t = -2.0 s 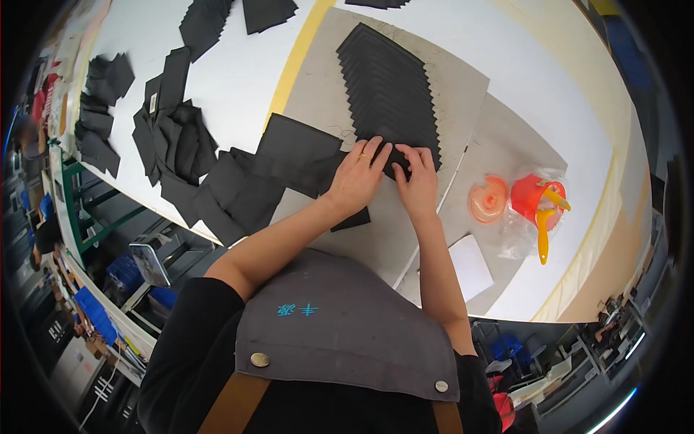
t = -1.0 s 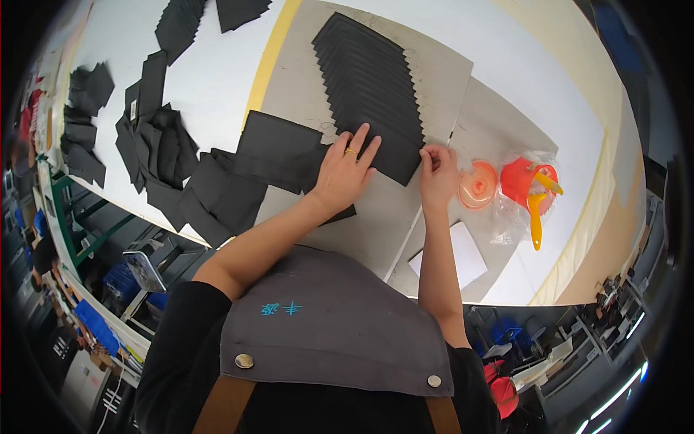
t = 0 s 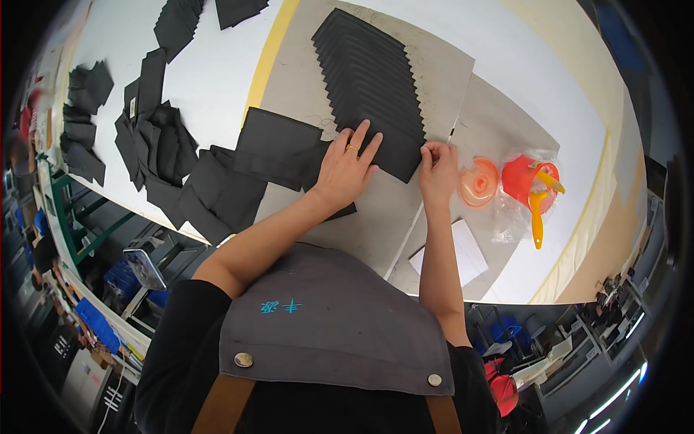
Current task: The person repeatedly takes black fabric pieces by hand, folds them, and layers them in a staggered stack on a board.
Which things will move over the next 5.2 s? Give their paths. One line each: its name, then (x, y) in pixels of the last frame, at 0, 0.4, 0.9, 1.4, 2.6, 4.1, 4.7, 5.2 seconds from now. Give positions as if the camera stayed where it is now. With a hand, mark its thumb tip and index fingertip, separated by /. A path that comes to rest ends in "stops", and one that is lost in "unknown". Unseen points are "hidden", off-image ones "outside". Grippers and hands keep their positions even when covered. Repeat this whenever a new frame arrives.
black fabric piece: (394, 153) (393, 152) (380, 146) (380, 146) hidden hidden hidden hidden
black fabric piece: (339, 209) (339, 209) (339, 209) (329, 198) (387, 157) (382, 152) stops
black fabric piece: (280, 140) (280, 140) (280, 140) (280, 140) (280, 140) (280, 140) (280, 159) (251, 146)
left hand: (372, 168)/(380, 136) (374, 168)/(378, 135) (296, 149)/(285, 130) (325, 191)/(318, 185) (357, 140)/(359, 131) (268, 128)/(246, 108) (253, 160)/(256, 151) (220, 155)/(222, 146)
right hand: (426, 148)/(428, 149) (410, 152)/(414, 138) (392, 154)/(393, 138) (352, 199)/(362, 167) (413, 173)/(417, 162) (393, 165)/(396, 152) (366, 180)/(381, 148) (293, 203)/(303, 148)

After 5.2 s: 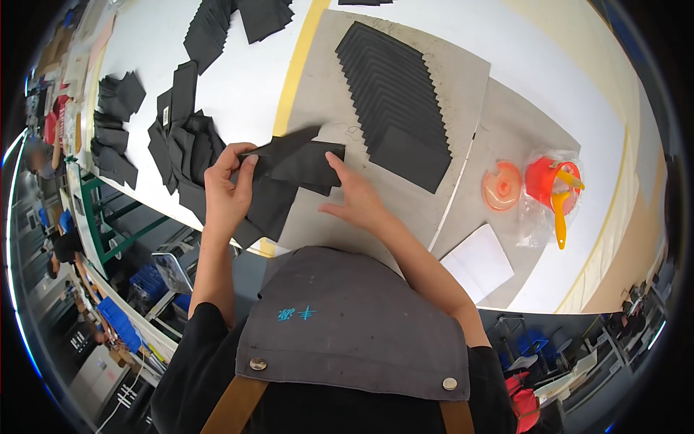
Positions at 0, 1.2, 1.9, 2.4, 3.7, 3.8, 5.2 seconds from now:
black fabric piece: (282, 149) (415, 168) (416, 168) (416, 169) (408, 162) (404, 162) (418, 157)
black fabric piece: (309, 165) (309, 165) (309, 165) (309, 165) (309, 165) (309, 165) (404, 214)
left hand: (253, 157)/(255, 149) (386, 149)/(385, 144) (388, 149)/(388, 143) (388, 149)/(388, 143) (380, 151)/(380, 143) (370, 153)/(368, 144) (375, 183)/(370, 175)
right hand: (322, 206)/(331, 154) (442, 184)/(444, 175) (444, 183)/(445, 173) (444, 181)/(445, 172) (421, 171)/(423, 159) (421, 172)/(424, 159) (423, 212)/(424, 205)

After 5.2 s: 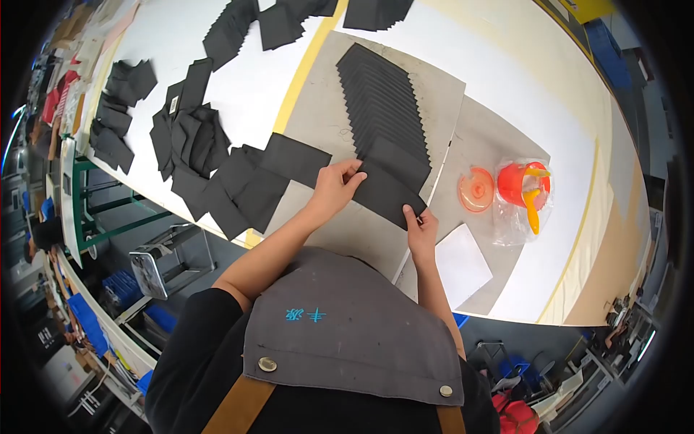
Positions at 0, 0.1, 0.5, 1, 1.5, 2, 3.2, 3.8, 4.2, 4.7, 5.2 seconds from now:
black fabric piece: (388, 196) (394, 188) (398, 175) (396, 175) (398, 176) (398, 174) (389, 167) hidden hidden hidden hidden
black fabric piece: (295, 161) (295, 161) (295, 161) (295, 161) (295, 161) (295, 161) (299, 160) (385, 188) (403, 180) stops
left hand: (363, 173)/(358, 167) (370, 165)/(366, 153) (372, 156)/(375, 147) (373, 157)/(377, 148) (372, 155)/(375, 148) (372, 157)/(375, 149) (280, 152)/(273, 146) (358, 165)/(357, 163) (377, 162)/(375, 160) stops
right hand: (404, 206)/(405, 202) (414, 198)/(418, 191) (420, 187)/(433, 180) (420, 185)/(425, 186) (421, 184)/(425, 181) (421, 184)/(425, 181) (394, 180)/(398, 164) (400, 205)/(400, 204) (426, 194)/(435, 188) (423, 193)/(426, 187) (421, 193)/(425, 187)

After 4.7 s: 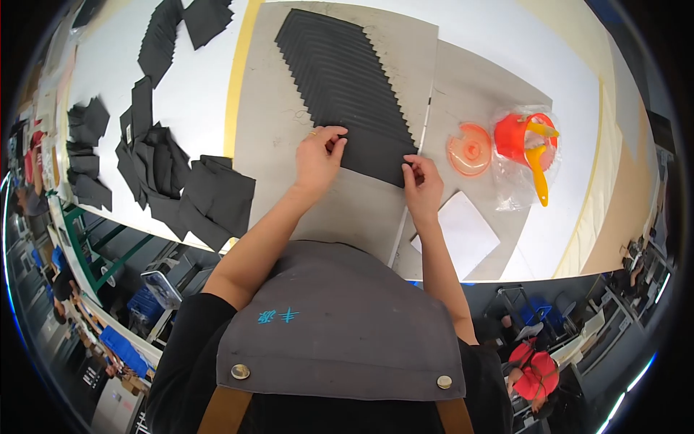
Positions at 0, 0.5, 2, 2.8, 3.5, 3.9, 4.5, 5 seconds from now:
black fabric piece: hidden hidden (227, 221) (216, 223) (374, 170) (378, 164) stops
left hand: (343, 141)/(344, 132) (344, 140)/(343, 133) (196, 166)/(175, 169) (190, 230)/(179, 215) (334, 165)/(331, 165) (343, 155)/(343, 143) stops
right hand: (405, 166)/(408, 158) (404, 165)/(407, 158) (358, 192)/(356, 180) (337, 204)/(336, 193) (401, 187)/(401, 181) (410, 173)/(422, 161) (409, 173)/(410, 164) (408, 173)/(409, 164)

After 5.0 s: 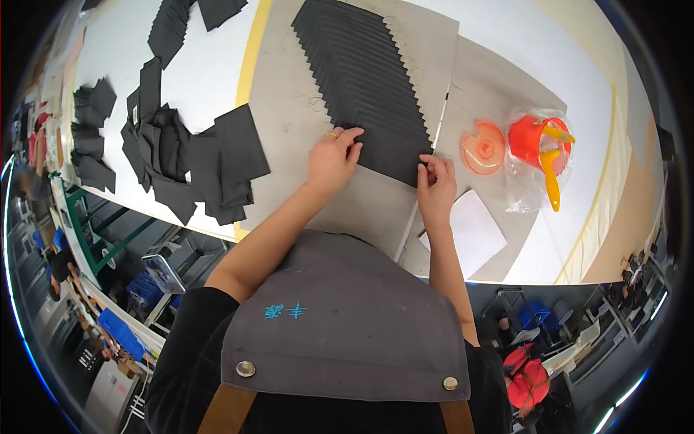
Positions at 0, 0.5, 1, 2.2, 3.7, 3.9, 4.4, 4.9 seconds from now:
black fabric piece: (242, 142) (242, 142) (257, 157) (393, 164) (393, 162) (393, 163) (380, 158) (382, 156)
black fabric piece: (205, 168) (205, 168) (205, 168) (205, 168) (205, 168) (205, 168) (205, 168) (206, 183)
left hand: (358, 146)/(360, 133) (273, 130)/(263, 108) (249, 135)/(240, 125) (358, 152)/(354, 145) (363, 148)/(363, 142) (363, 149)/(363, 142) (348, 151)/(346, 136) (209, 160)/(182, 148)
right hand: (421, 167)/(423, 159) (396, 161)/(397, 151) (385, 169)/(388, 155) (421, 177)/(436, 168) (421, 171)/(423, 163) (422, 172)/(423, 163) (400, 168)/(401, 157) (401, 174)/(404, 162)

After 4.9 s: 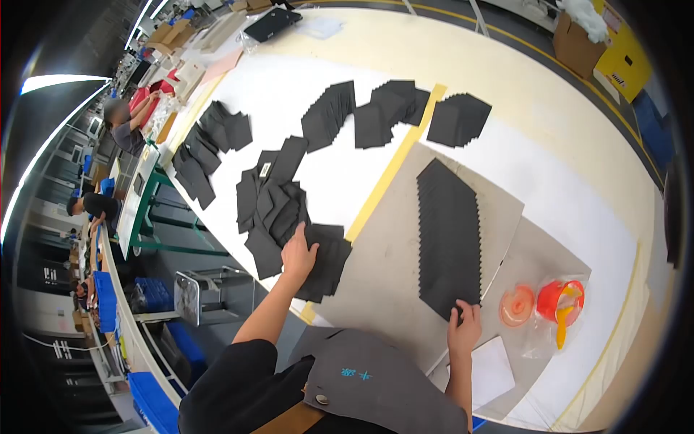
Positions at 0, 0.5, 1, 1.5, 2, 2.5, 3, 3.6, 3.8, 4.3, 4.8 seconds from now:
black fabric piece: (307, 260) (432, 299) (443, 315) (453, 309) (451, 308) (453, 308) (453, 308) (445, 303) stops
black fabric piece: hidden hidden (320, 263) (320, 263) (320, 263) (320, 263) (320, 263) (320, 263) (320, 263) (317, 260) (358, 309)
left hand: (317, 245)/(301, 224) (412, 296)/(417, 290) (425, 300)/(419, 297) (435, 293)/(438, 288) (436, 293)/(440, 286) (435, 293)/(438, 287) (435, 294)/(437, 287) (340, 251)/(331, 231) (325, 252)/(303, 229) (311, 244)/(299, 246) (350, 282)/(353, 286)
right hand: (455, 311)/(459, 303) (429, 318)/(426, 313) (456, 328)/(456, 327) (467, 320)/(476, 321) (467, 321)/(472, 317) (466, 318)/(471, 315) (466, 319)/(471, 315) (448, 310)/(451, 303) (450, 309)/(452, 304) (439, 317)/(441, 309) (386, 307)/(377, 299)

